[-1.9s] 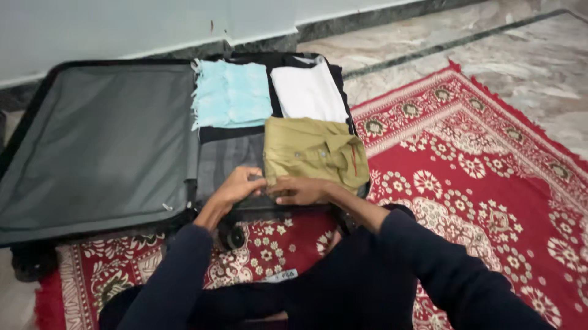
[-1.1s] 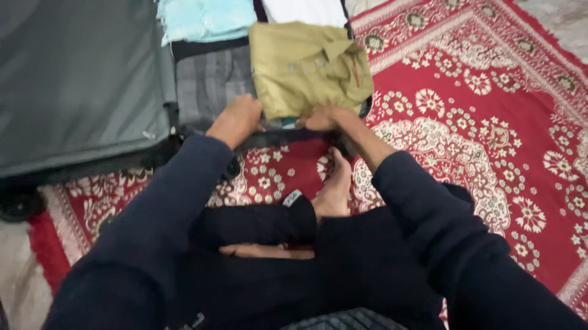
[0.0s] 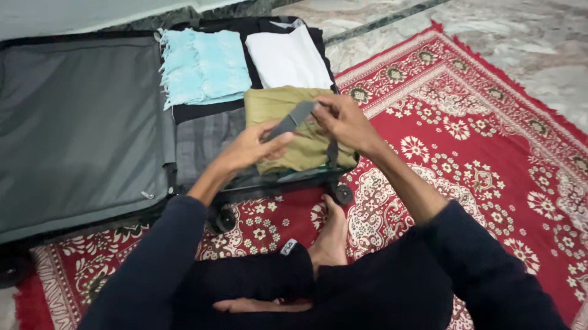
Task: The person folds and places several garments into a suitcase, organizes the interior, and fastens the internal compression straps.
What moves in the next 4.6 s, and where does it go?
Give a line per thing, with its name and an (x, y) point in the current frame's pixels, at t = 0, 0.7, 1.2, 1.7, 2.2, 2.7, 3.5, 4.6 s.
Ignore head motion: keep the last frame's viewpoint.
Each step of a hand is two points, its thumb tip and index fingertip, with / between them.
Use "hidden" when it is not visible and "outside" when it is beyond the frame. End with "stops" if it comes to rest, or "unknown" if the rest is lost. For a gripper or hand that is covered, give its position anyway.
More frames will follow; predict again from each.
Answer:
grey compression strap with buckle: (296, 117) (279, 103) (274, 88) (251, 52) (248, 45) (246, 48) (255, 62) (279, 71)
grey compression strap with buckle: hidden hidden hidden (285, 10) (285, 10) (272, 5) outside (246, 41)
left hand: (289, 135)/(292, 135) (283, 110)/(281, 97) (277, 80)/(268, 84) (223, 9)/(215, 14) (222, 21)/(207, 18) unknown
right hand: (312, 111)/(314, 127) (302, 160)/(303, 159) (275, 108)/(271, 114) (253, 54)/(256, 73) (250, 49)/(249, 64) (249, 53)/(250, 68) (257, 65)/(254, 76) (279, 73)/(270, 84)

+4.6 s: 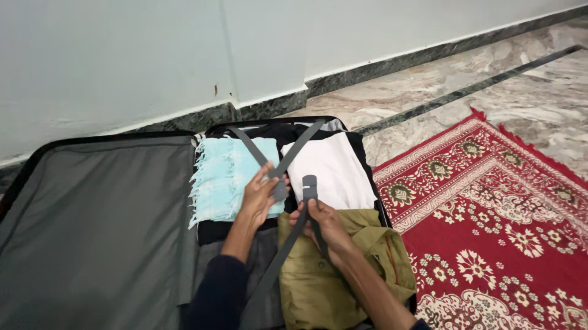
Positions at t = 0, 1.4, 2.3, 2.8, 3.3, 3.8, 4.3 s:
grey compression strap with buckle: (310, 195) (289, 189) (285, 195) (285, 197) (280, 198) (283, 207) (277, 207)
left hand: (275, 179)/(277, 172) (276, 172)/(281, 177) (274, 177)/(280, 177) (277, 174)/(288, 179) (271, 176)/(289, 179) (281, 188)/(280, 197) (276, 189)/(275, 198)
right hand: (311, 198)/(300, 208) (288, 194)/(285, 209) (286, 195)/(286, 212) (277, 199)/(282, 217) stops

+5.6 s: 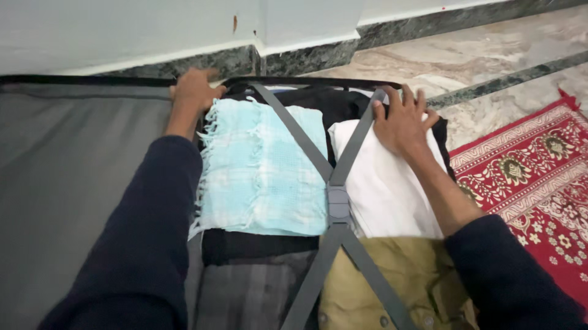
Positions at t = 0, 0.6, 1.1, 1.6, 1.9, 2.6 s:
teal suitcase lid with grey lining: (73, 202) (73, 202) (83, 223) (27, 231) outside outside
left hand: (224, 87)/(217, 82) (73, 163)/(49, 131) outside outside outside (527, 34)/outside
right hand: (376, 104)/(385, 87) (361, 115)/(375, 85) (265, 141)/(272, 104) (176, 166)/(187, 109) outside/(51, 228) unknown

